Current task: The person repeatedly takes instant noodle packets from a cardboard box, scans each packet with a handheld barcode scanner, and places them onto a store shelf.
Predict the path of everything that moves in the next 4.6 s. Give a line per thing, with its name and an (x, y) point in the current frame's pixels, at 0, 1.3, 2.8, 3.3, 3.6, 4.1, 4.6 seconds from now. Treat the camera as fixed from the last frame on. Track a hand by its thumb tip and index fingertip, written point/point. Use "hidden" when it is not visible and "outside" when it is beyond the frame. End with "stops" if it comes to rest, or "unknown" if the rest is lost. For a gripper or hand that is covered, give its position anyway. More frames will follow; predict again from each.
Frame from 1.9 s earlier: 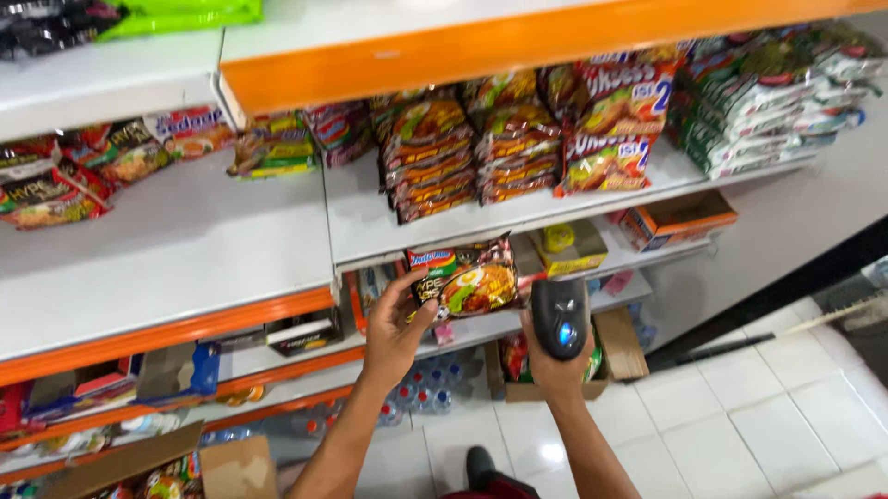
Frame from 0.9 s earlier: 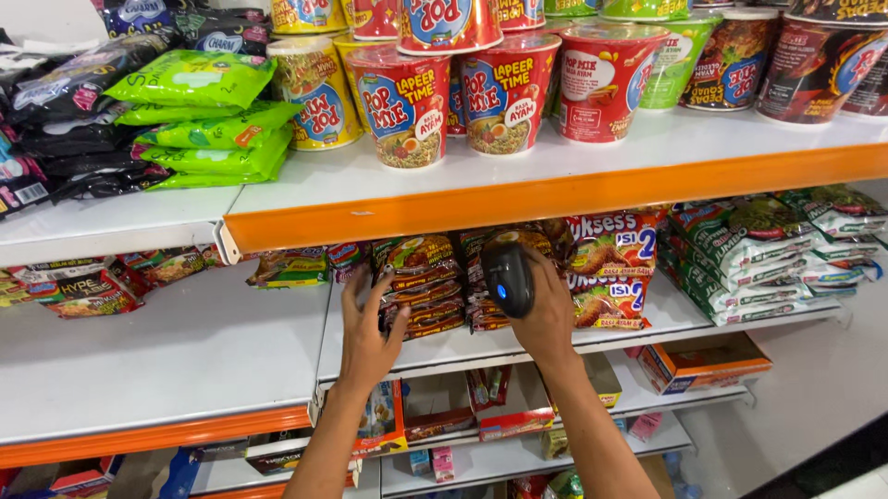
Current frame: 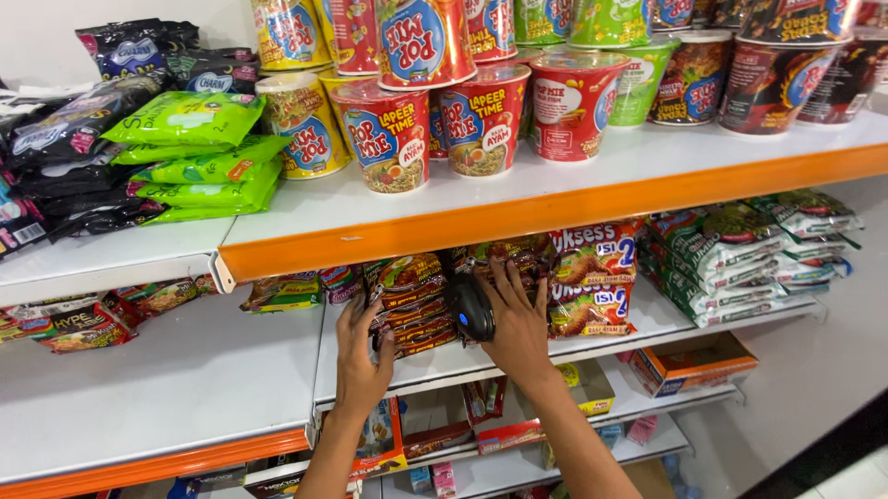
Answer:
black handheld barcode scanner: (470, 306) outside outside outside outside outside outside
left hand: (393, 333)/(379, 300) outside outside outside outside outside outside
right hand: (471, 329)/(479, 272) outside outside outside outside outside outside

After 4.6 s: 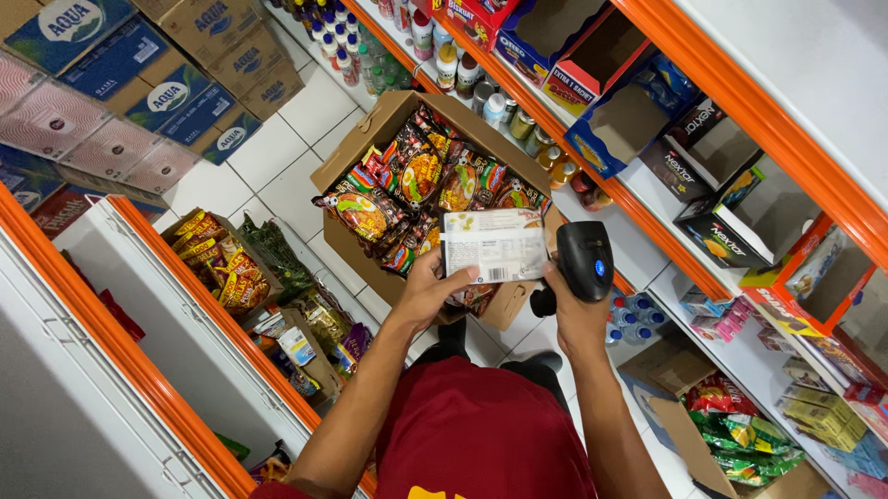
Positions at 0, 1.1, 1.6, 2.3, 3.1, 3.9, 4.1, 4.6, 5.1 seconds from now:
black handheld barcode scanner: (583, 263) (583, 297) (686, 360) outside outside outside outside outside outside
dark Indomie noodle packet: (493, 247) (530, 248) (663, 355) outside outside outside outside outside hidden
left hand: (475, 273)/(476, 255) (515, 282)/(513, 260) (645, 347)/(671, 300) outside outside outside outside outside (758, 362)/(759, 355)
right hand: (542, 270)/(560, 252) (546, 297)/(553, 303) (699, 390)/(667, 353) outside outside outside outside outside (856, 434)/outside

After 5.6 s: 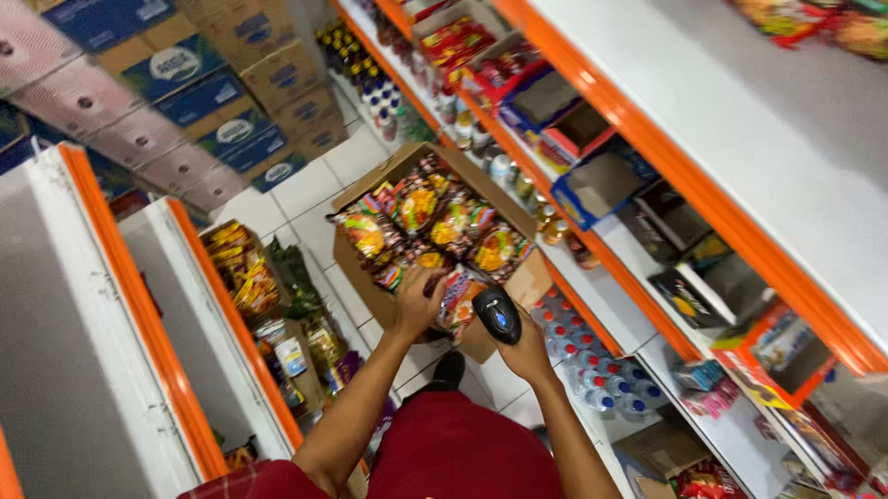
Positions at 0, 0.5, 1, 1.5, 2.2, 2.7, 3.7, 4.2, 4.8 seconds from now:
black handheld barcode scanner: (498, 316) (484, 322) (503, 304) (558, 296) (576, 288) (574, 288) (524, 315) (559, 309) (585, 322)
dark Indomie noodle packet: (364, 231) (375, 235) (387, 234) (478, 255) (492, 257) (494, 259) (485, 242) (489, 248) (530, 279)
left hand: (444, 282)/(443, 276) (408, 262)/(392, 240) (363, 256)/(381, 253) (452, 264)/(460, 256) (478, 282)/(479, 258) (479, 280)/(483, 261) (471, 258)/(469, 244) (474, 261)/(472, 244) (517, 293)/(513, 272)
right hand: (491, 328)/(498, 302) (476, 335)/(483, 308) (485, 319)/(495, 306) (518, 301)/(538, 278) (526, 299)/(548, 275) (529, 302)/(552, 278) (500, 329)/(517, 310) (520, 317)/(532, 313) (551, 320)/(559, 323)

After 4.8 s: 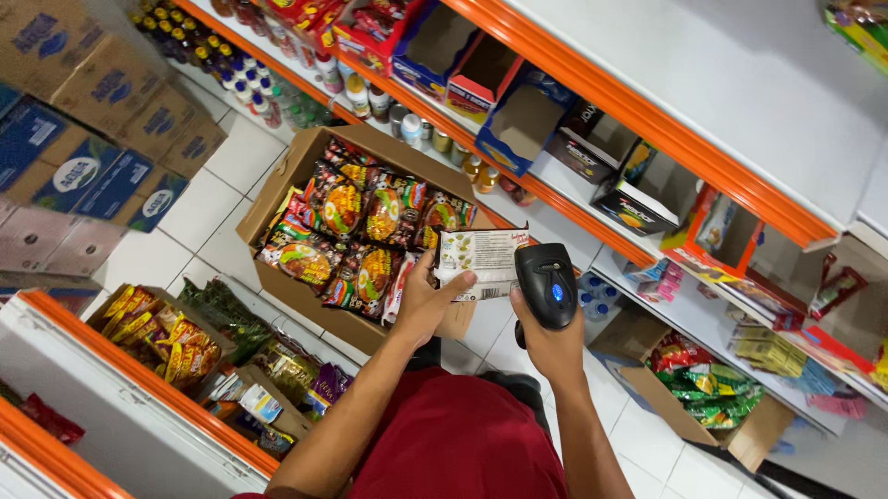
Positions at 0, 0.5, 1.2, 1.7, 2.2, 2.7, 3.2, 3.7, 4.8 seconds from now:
black handheld barcode scanner: (547, 286) (634, 307) (871, 465) outside outside outside outside outside (788, 359)
dark Indomie noodle packet: (481, 263) (579, 280) (788, 389) outside outside outside outside outside hidden
left hand: (472, 276)/(461, 253) (583, 355)/(584, 294) (764, 385)/(767, 357) outside outside outside outside outside (682, 366)/(693, 349)
right hand: (513, 295)/(521, 294) (580, 317)/(619, 292) (821, 449)/(859, 432) outside outside outside outside outside (743, 359)/(820, 335)

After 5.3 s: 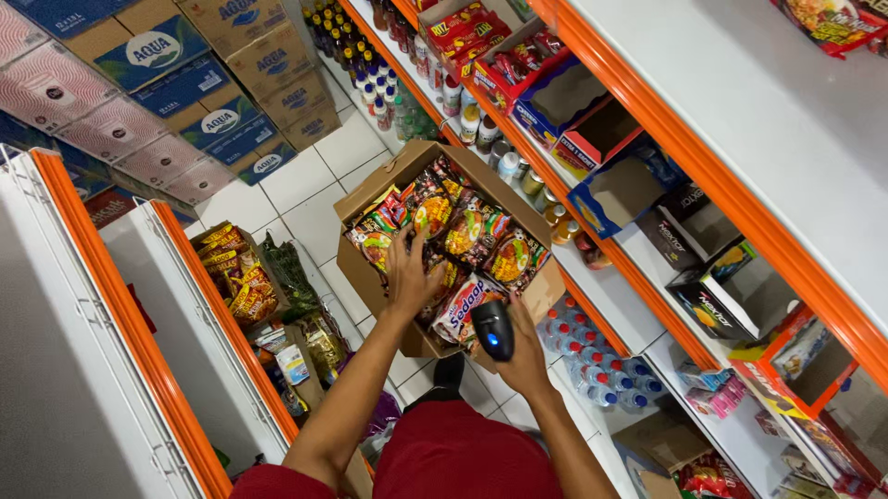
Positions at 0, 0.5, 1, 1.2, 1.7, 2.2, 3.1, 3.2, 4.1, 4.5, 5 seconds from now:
black handheld barcode scanner: (493, 330) (476, 324) (493, 301) (513, 293) (552, 289) (574, 304) (609, 318) (588, 331) (562, 362) (657, 413) outside
dark Indomie noodle packet: (431, 211) (421, 209) (394, 228) (426, 245) (495, 295) (513, 256) (526, 252) (524, 252) (559, 279) (637, 340) outside
left hand: (443, 263)/(429, 228) (440, 238)/(406, 190) (410, 250)/(378, 226) (399, 254)/(425, 245) (482, 293)/(490, 282) (485, 266)/(496, 266) (494, 264)/(510, 263) (494, 265)/(507, 260) (520, 285)/(534, 281) (601, 355)/(605, 316) outside
right hand: (492, 342)/(501, 302) (470, 351)/(476, 308) (473, 313)/(483, 303) (484, 301)/(491, 289) (516, 302)/(533, 281) (536, 304)/(545, 303) (572, 320)/(580, 313) (557, 335)/(562, 331) (531, 362)/(537, 352) (617, 390)/(648, 375) outside

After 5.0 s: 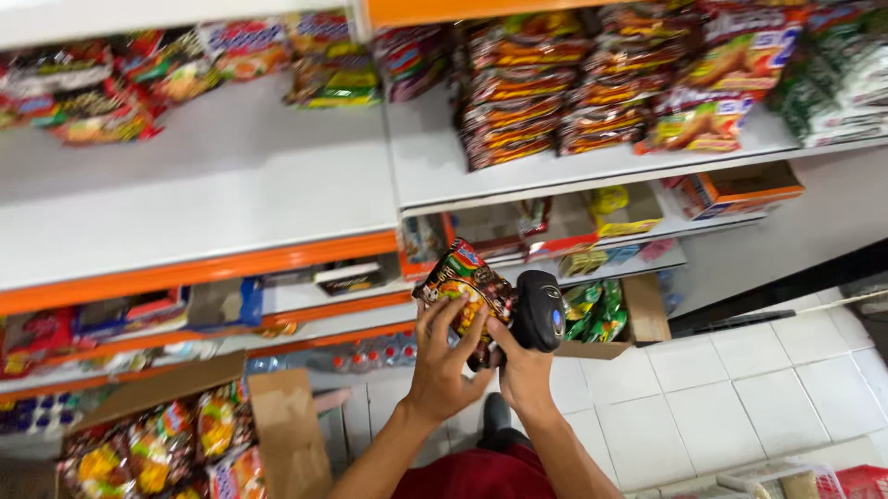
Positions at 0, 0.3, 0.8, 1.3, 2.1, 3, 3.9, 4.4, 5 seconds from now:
black handheld barcode scanner: (538, 310) (635, 273) (628, 196) (643, 57) (536, 139) (377, 372) (315, 421) (304, 378) (338, 345)
dark Indomie noodle packet: (466, 298) (558, 269) (544, 163) outside (558, 13) hidden hidden hidden hidden
dark Indomie noodle packet: outside outside outside outside outside outside outside (221, 451) (268, 420)
left hand: (488, 356)/(484, 307) (537, 296)/(518, 243) (540, 192)/(520, 146) (537, 28)/outside (531, 29)/outside (291, 451)/(290, 453) (204, 492)/outside (259, 466)/(248, 460) (250, 457)/(208, 432)
right hand: (489, 324)/(512, 289) (592, 289)/(606, 254) (582, 199)/(604, 172) (604, 68)/(625, 44) (533, 162)/(553, 105) (374, 392)/(376, 358) (308, 453)/(310, 426) (290, 419)/(290, 389) (322, 391)/(320, 350)

